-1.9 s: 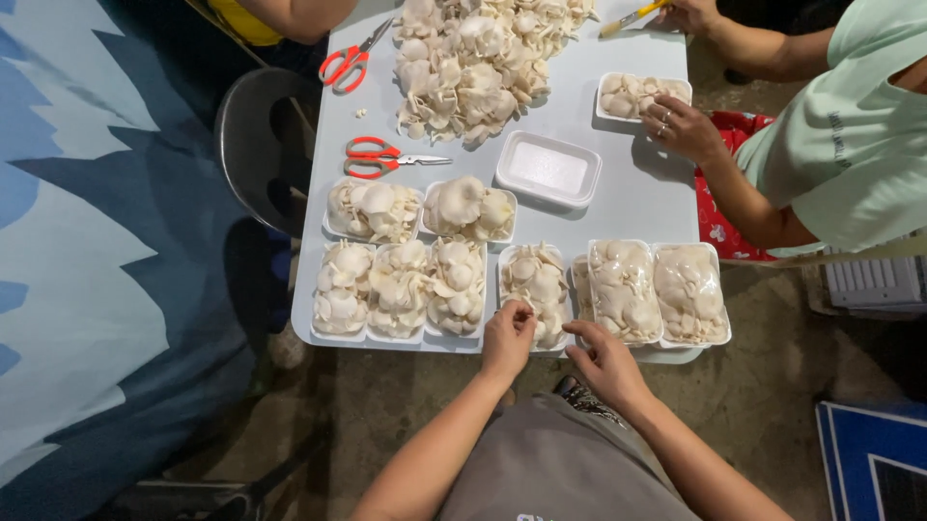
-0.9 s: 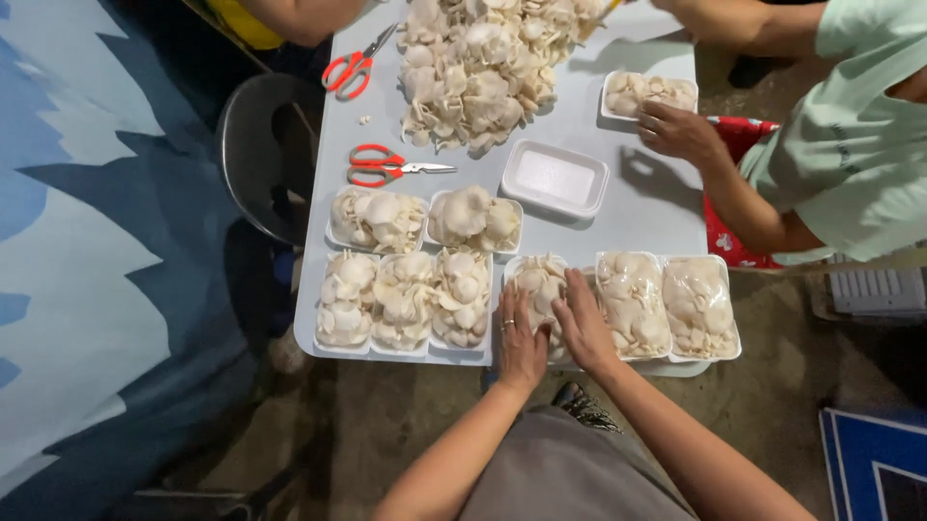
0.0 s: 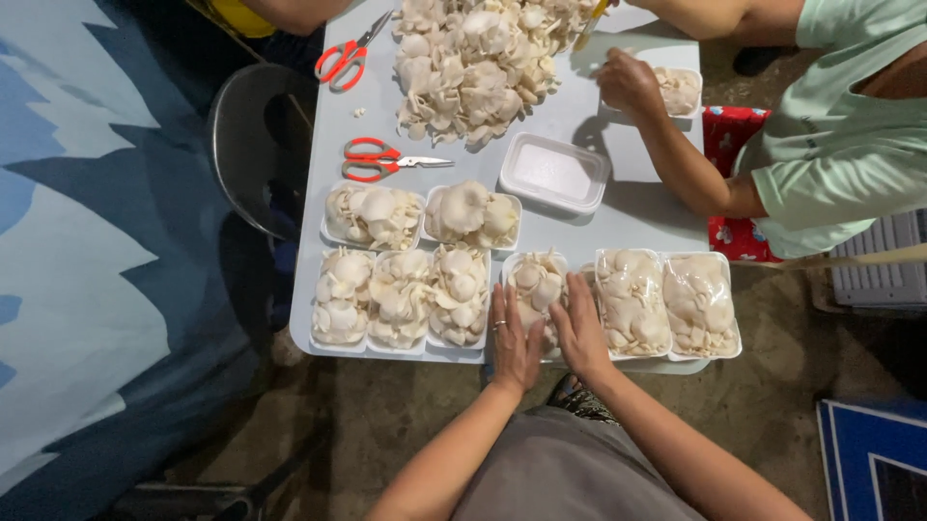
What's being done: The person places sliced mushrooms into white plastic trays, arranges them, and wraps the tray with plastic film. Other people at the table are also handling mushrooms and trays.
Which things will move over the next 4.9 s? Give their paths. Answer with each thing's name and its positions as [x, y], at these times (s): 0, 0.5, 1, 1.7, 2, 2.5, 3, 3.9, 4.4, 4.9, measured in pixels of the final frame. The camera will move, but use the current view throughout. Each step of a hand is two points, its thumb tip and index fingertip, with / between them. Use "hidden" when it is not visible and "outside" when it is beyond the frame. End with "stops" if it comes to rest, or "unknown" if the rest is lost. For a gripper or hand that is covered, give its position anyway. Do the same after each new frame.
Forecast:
white tray of mushrooms: [536, 298] [536, 298] [536, 298] [536, 298] [536, 298] [537, 308] [535, 312] [531, 310] [533, 311] [533, 322]
left hand: [544, 322]/[513, 286] [544, 289]/[534, 256] [552, 296]/[536, 259] [511, 331]/[511, 311] [518, 361]/[506, 330] [569, 337]/[558, 291] [562, 339]/[542, 291] [498, 361]/[486, 333] [497, 348]/[498, 332] [503, 360]/[505, 346]
right hand: [549, 308]/[566, 273] [543, 267]/[550, 248] [531, 272]/[532, 270] [599, 275]/[582, 262] [572, 374]/[584, 331] [541, 377]/[552, 328] [563, 369]/[569, 323] [552, 357]/[564, 323] [555, 363]/[563, 327] [550, 375]/[564, 333]

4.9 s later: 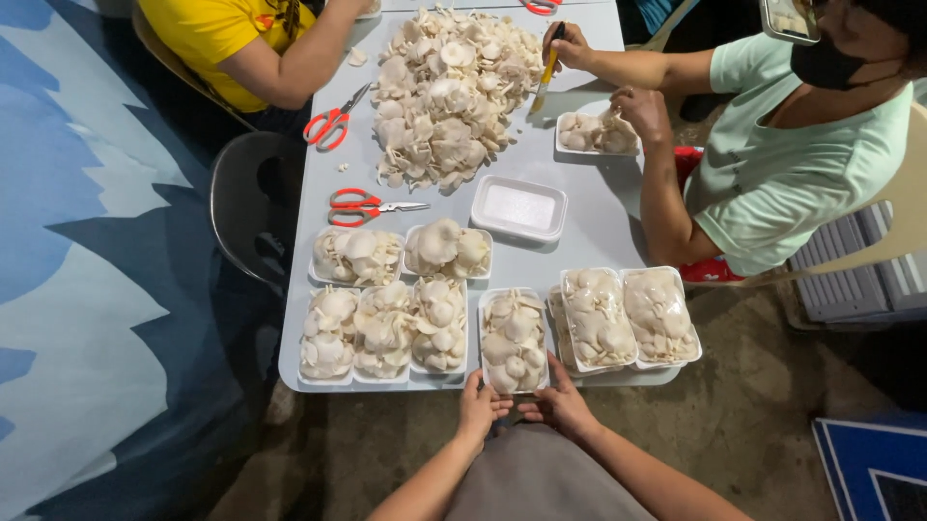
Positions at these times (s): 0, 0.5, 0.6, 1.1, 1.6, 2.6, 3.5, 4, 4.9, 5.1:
white tray of mushrooms: [513, 340] [513, 341] [515, 341] [517, 342] [517, 343] [532, 358] [542, 507] outside outside outside
left hand: [489, 383]/[491, 370] [491, 380]/[489, 362] [492, 381]/[489, 361] [493, 381]/[489, 360] [496, 381]/[491, 359] [514, 408]/[507, 379] outside outside outside outside
right hand: [533, 391]/[544, 351] [534, 389]/[545, 349] [536, 391]/[547, 349] [535, 392]/[546, 349] [536, 394]/[547, 352] [562, 417]/[567, 367] outside/[591, 510] outside outside outside

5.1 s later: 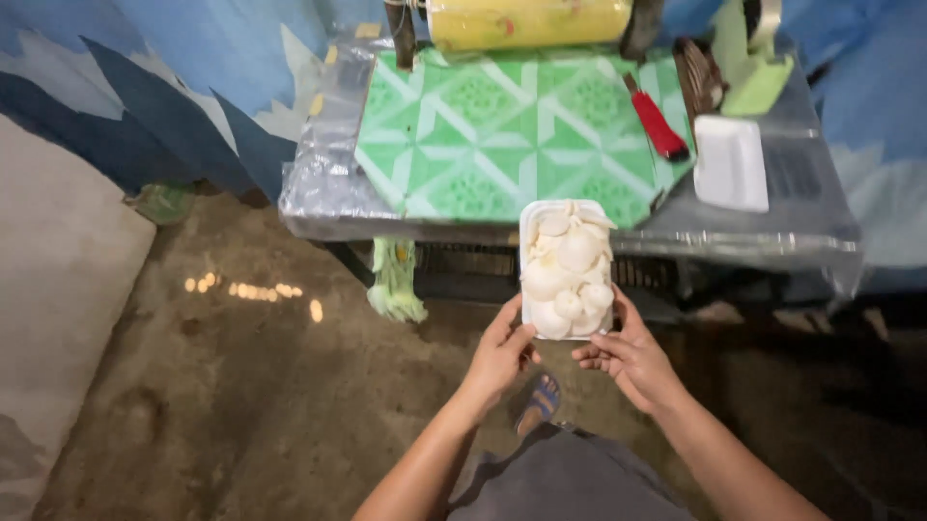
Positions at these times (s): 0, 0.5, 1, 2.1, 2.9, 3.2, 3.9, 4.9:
white tray of mushrooms: [566, 269] [540, 187] [528, 167] stops
left hand: [529, 328]/[528, 296] [512, 231]/[508, 211] [464, 176]/[467, 168] [495, 130]/[483, 109] [536, 128]/[511, 99] [486, 104]/[489, 96] [524, 188]/[509, 190] [479, 143]/[475, 124]
right hand: [595, 337]/[610, 285] [567, 231]/[575, 193] [590, 210]/[585, 198] [593, 94]/[555, 111] [546, 94]/[516, 109] [601, 56]/[554, 75] [567, 127]/[548, 120] [568, 124]/[571, 97]

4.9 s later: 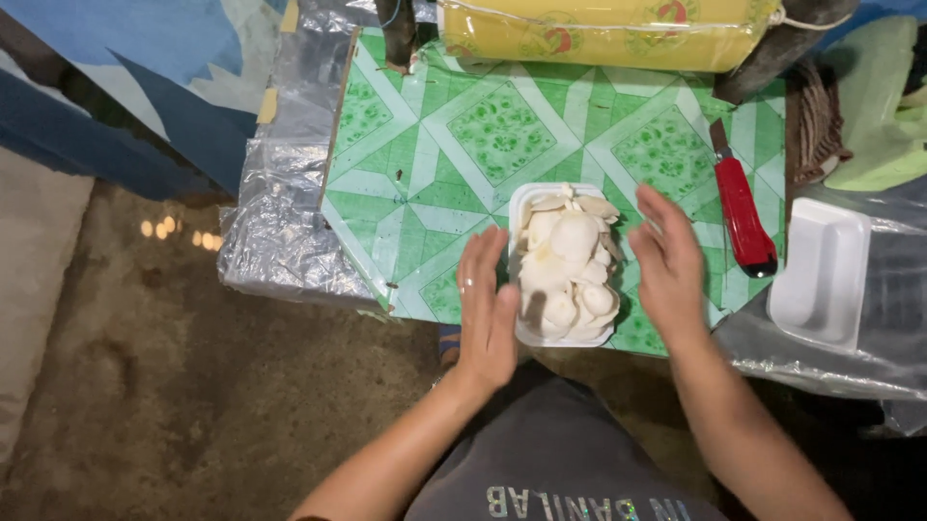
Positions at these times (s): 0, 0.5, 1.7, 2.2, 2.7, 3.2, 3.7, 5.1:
white mushroom slice: [597, 210] [616, 186] hidden hidden hidden hidden hidden hidden
white mushroom slice with stem: hidden hidden hidden hidden [614, 260] [636, 258] [629, 262] [583, 269]
left hand: [508, 292]/[502, 233] [521, 264]/[534, 219] [591, 252]/[560, 185] [584, 247]/[561, 191] [533, 245]/[538, 191] [540, 274]/[542, 258] [552, 264]/[547, 245] [541, 248]/[532, 197]
right hand: [632, 230]/[644, 187] [634, 193]/[636, 176] [647, 231]/[623, 193] [626, 238]/[594, 196] [656, 254]/[621, 199] [621, 282]/[634, 262] [636, 282]/[644, 268] [632, 251]/[609, 206]

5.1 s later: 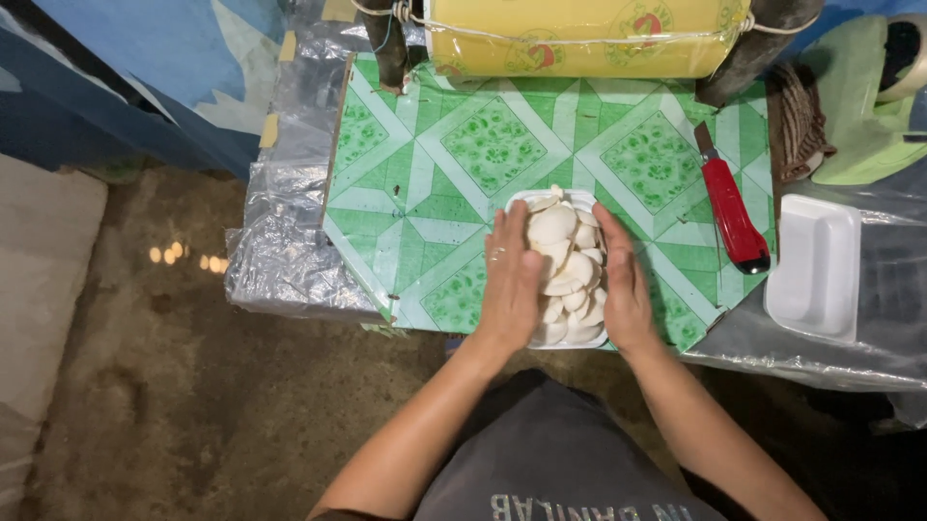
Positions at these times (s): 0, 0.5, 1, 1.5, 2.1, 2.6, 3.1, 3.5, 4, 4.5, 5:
left hand: [532, 252]/[523, 204] [545, 259]/[527, 213] [534, 246]/[520, 194] [562, 246]/[547, 190] [481, 237]/[507, 183] [500, 243]/[524, 191] [556, 250]/[546, 193] [558, 249]/[550, 191] [543, 238]/[542, 181] [443, 111]/[493, 109] [433, 79]/[486, 81]
right hand: [622, 252]/[599, 210] [628, 254]/[599, 208] [682, 237]/[629, 187] [639, 240]/[593, 192] [661, 235]/[616, 191] [650, 239]/[607, 193] [642, 240]/[602, 193] [642, 238]/[602, 191] [653, 233]/[618, 186] [714, 179]/[650, 155] [685, 117]/[635, 117]

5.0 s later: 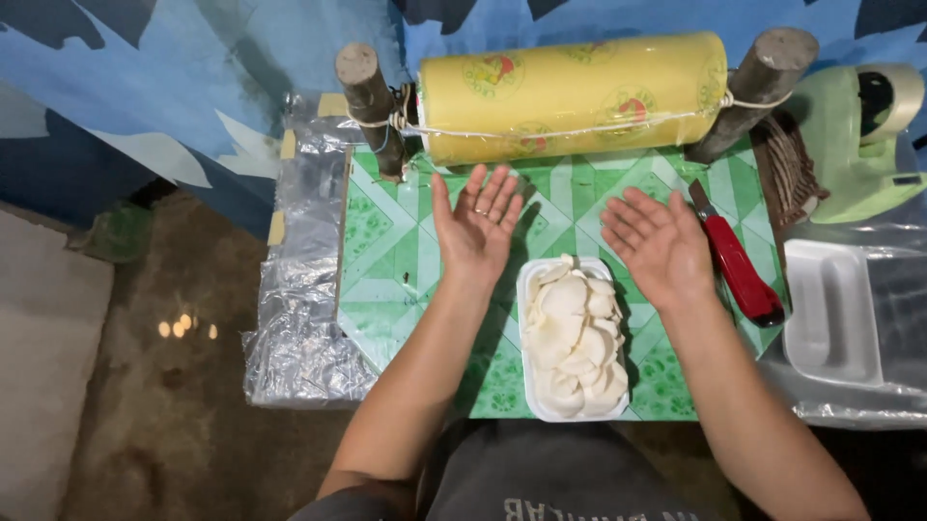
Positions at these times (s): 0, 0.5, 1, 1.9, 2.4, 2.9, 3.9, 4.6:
clear plastic film sheet: hidden hidden [582, 138] [651, 227] [673, 471] [625, 372] [577, 313] [572, 285]
yellow roll of plastic film: [572, 98] [572, 98] [572, 98] [580, 104] [588, 135] [582, 124] [573, 106] [573, 106]
left hand: [432, 177]/[482, 169] [420, 155]/[455, 152] [441, 151]/[442, 148] [404, 262]/[418, 253] outside outside [464, 494]/[468, 498] [469, 416]/[470, 418]
right hand: [681, 191]/[631, 189] [730, 138]/[662, 143] [710, 126]/[695, 131] outside/[919, 258] unknown

